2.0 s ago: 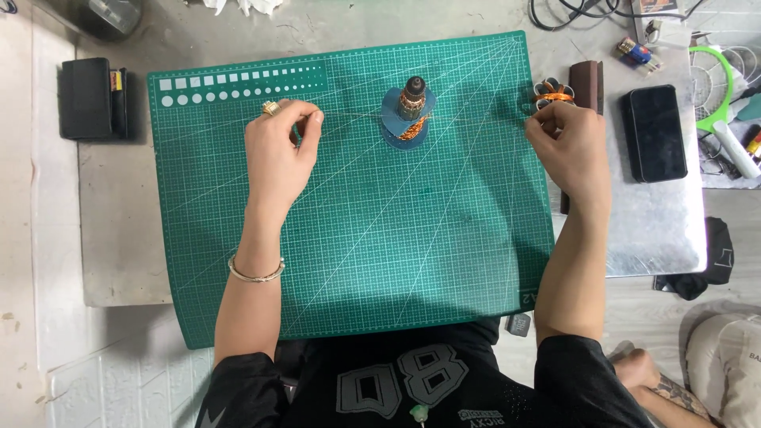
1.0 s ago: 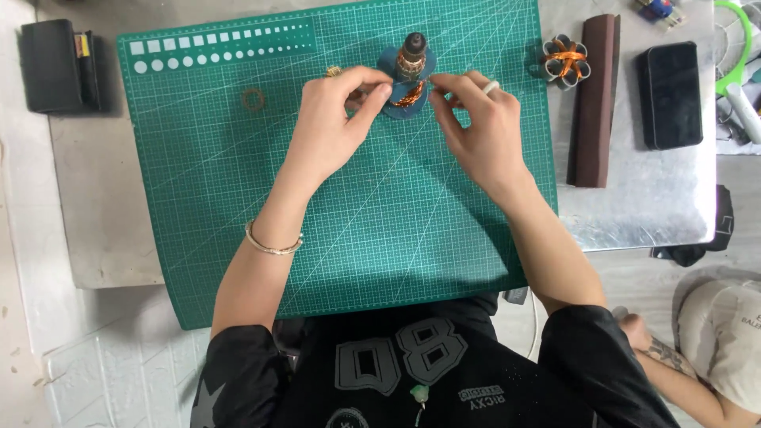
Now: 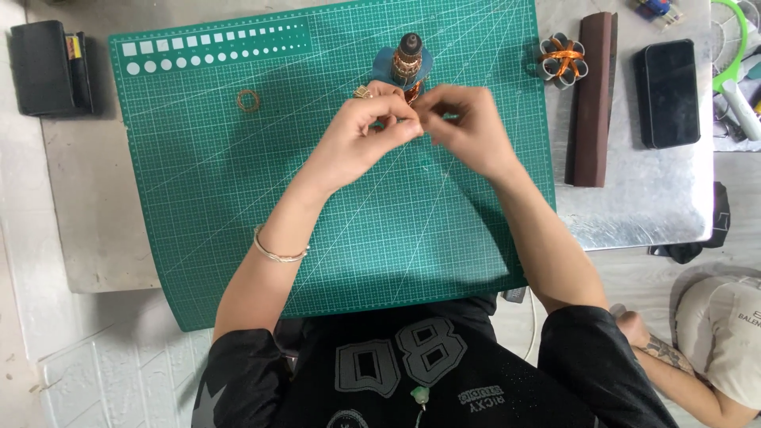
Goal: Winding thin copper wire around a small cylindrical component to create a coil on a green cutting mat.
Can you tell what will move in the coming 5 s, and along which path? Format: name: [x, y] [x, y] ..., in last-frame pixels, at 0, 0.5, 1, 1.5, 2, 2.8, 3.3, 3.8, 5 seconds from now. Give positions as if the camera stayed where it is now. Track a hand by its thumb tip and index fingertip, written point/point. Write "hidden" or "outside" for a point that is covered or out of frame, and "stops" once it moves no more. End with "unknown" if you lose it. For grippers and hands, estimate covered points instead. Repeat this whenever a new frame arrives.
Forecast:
thin copper wire: [417, 111] [412, 97] [416, 82] [410, 86] [414, 82] [420, 77] [415, 81] stops
left hand: [418, 127]/[422, 131] [429, 136]/[422, 141] [404, 95]/[404, 100] [374, 102]/[371, 120] [340, 110]/[342, 120] [270, 107]/[276, 122] [210, 121]/[219, 133] [148, 148]/[156, 154] [87, 203]/[96, 202]
right hand: [415, 112]/[414, 117] [414, 95]/[414, 96] [422, 81]/[421, 77] [452, 77]/[453, 84] [495, 74]/[496, 78] [565, 76]/[558, 78] [626, 86]/[621, 86] [684, 107]/[677, 111] outside

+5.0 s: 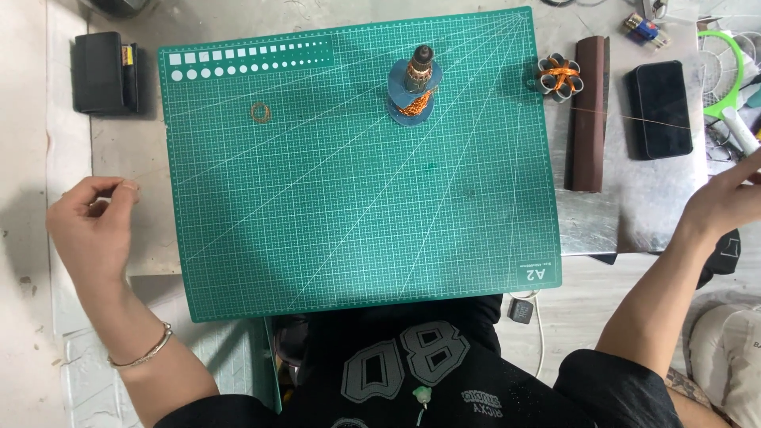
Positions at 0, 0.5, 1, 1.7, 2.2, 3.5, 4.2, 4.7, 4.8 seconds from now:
thin copper wire: [423, 92] [419, 88] [418, 87] [421, 86] [418, 110] [423, 96] [416, 98] [421, 85] [421, 86]
left hand: [131, 188]/[138, 188] [170, 173]/[179, 169] [383, 84]/[383, 84] [400, 94]/[402, 106] [414, 111]/[420, 117] [421, 97]/[421, 109] [407, 111]/[415, 114] [367, 86]/[371, 102] [364, 86]/[367, 101]
right hand: [760, 152]/[752, 150] [653, 157]/[656, 145] [460, 84]/[463, 83] [444, 91]/[442, 94] [418, 119]/[419, 120] [421, 109]/[430, 97] [421, 107]/[418, 106] [477, 90]/[472, 94] [484, 88]/[481, 92]

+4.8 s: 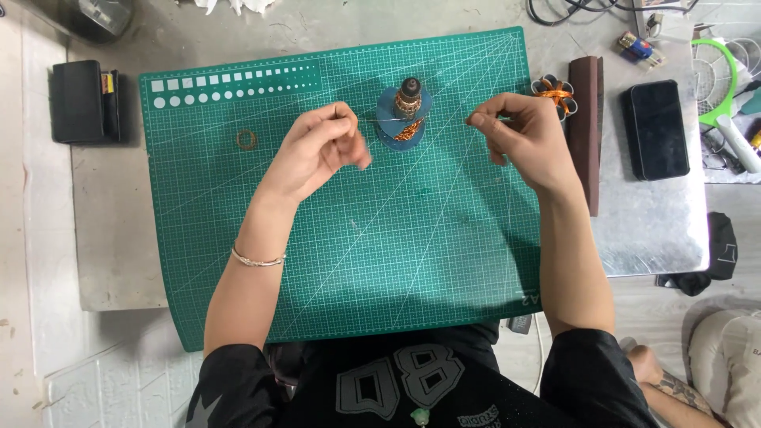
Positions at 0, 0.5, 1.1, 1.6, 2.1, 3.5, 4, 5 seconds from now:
thin copper wire: [409, 120] [405, 119] [404, 124] [407, 129] [399, 145] [404, 119] [408, 115] [409, 132]
left hand: [350, 122]/[353, 138] [319, 128]/[326, 139] [185, 204]/[189, 218] [141, 220]/[146, 230] [77, 243]/[92, 259] [380, 126]/[366, 111] [375, 128]/[385, 145] [427, 154]/[432, 155]
right hand: [475, 120]/[472, 123] [496, 118]/[490, 119] [558, 123]/[557, 133] [650, 148]/[645, 159] [732, 186]/[717, 192] [433, 122]/[440, 99] [442, 116]/[443, 122] [405, 120]/[408, 136]

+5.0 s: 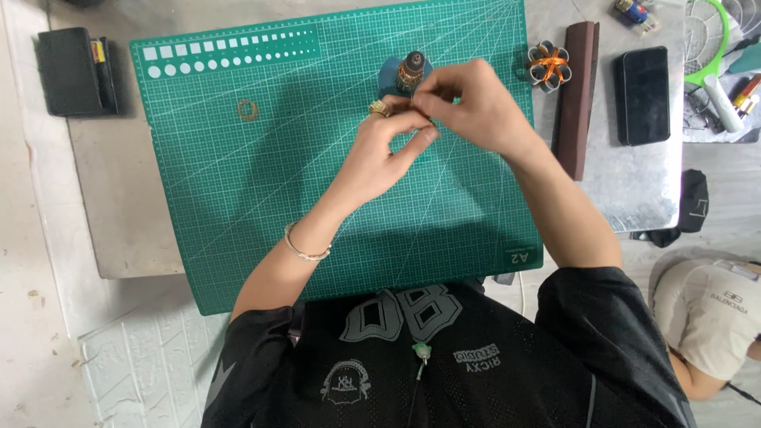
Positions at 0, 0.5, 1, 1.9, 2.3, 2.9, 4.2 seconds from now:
thin copper wire: [419, 109] [415, 90] [411, 87] [411, 86] [410, 85] [411, 85] [408, 125]
left hand: [436, 131]/[439, 132] [402, 99]/[405, 106] [373, 92]/[370, 103] [326, 82]/[322, 97] [305, 86]/[302, 102] [218, 112]/[223, 123] [405, 116]/[417, 126]
right hand: [414, 96]/[417, 112] [431, 79]/[429, 92] [460, 97]/[457, 113] [520, 106]/[514, 118] [540, 117]/[536, 125] [620, 145]/[604, 156] [415, 147]/[411, 145]

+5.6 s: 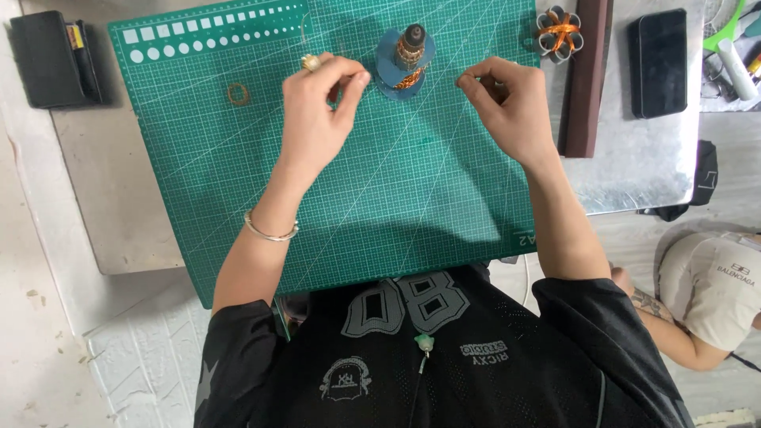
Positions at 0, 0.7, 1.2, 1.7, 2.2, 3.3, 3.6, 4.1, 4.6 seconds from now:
thin copper wire: [411, 70] [417, 69] [418, 68] [417, 70] [414, 69] [411, 72] [412, 73] [414, 101] [417, 85]
left hand: [367, 72]/[369, 83] [295, 80]/[299, 93] [224, 100]/[232, 118] [175, 131]/[185, 139] [127, 152]/[135, 155] [354, 85]/[357, 65] [390, 83]/[394, 89] [407, 104]/[413, 109] [435, 119]/[433, 121]
right hand: [461, 78]/[464, 90] [533, 104]/[528, 117] [614, 120]/[603, 131] [659, 140]/[647, 151] [700, 152]/[682, 160] [485, 90]/[487, 74] [443, 82]/[437, 87] [410, 113]/[408, 118] [417, 80]/[421, 98]

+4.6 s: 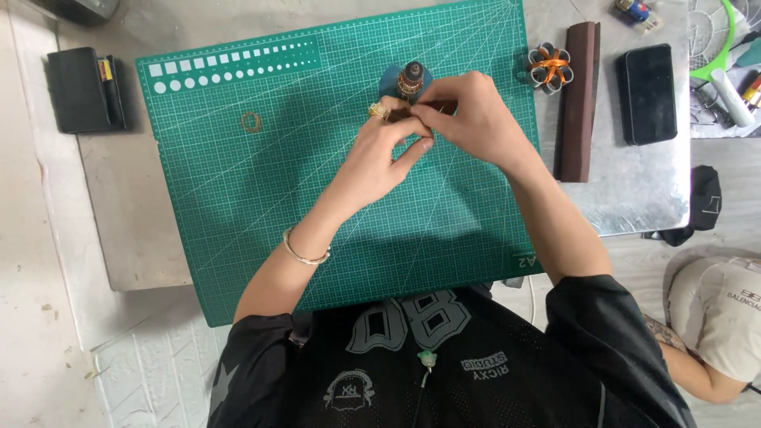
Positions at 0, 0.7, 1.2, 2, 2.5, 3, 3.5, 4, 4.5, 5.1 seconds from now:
thin copper wire: [415, 113] [408, 103] [409, 102] [410, 94] [409, 94] [408, 96] [410, 94] [409, 88] [409, 93] [408, 103]
left hand: [432, 144]/[431, 146] [409, 112]/[409, 114] [384, 104]/[388, 111] [373, 127]/[364, 108] [399, 101]/[398, 102] [402, 98]/[404, 98] [386, 93]/[386, 101] [400, 101]/[395, 89] [403, 103]/[406, 96] [398, 102]/[402, 104]
right hand: [416, 108]/[419, 124] [413, 105]/[417, 112] [431, 108]/[435, 117] [435, 117]/[433, 108] [416, 103]/[416, 102] [413, 106]/[411, 104] [434, 100]/[433, 103] [421, 99]/[425, 89] [417, 95]/[415, 97] [420, 98]/[419, 102]

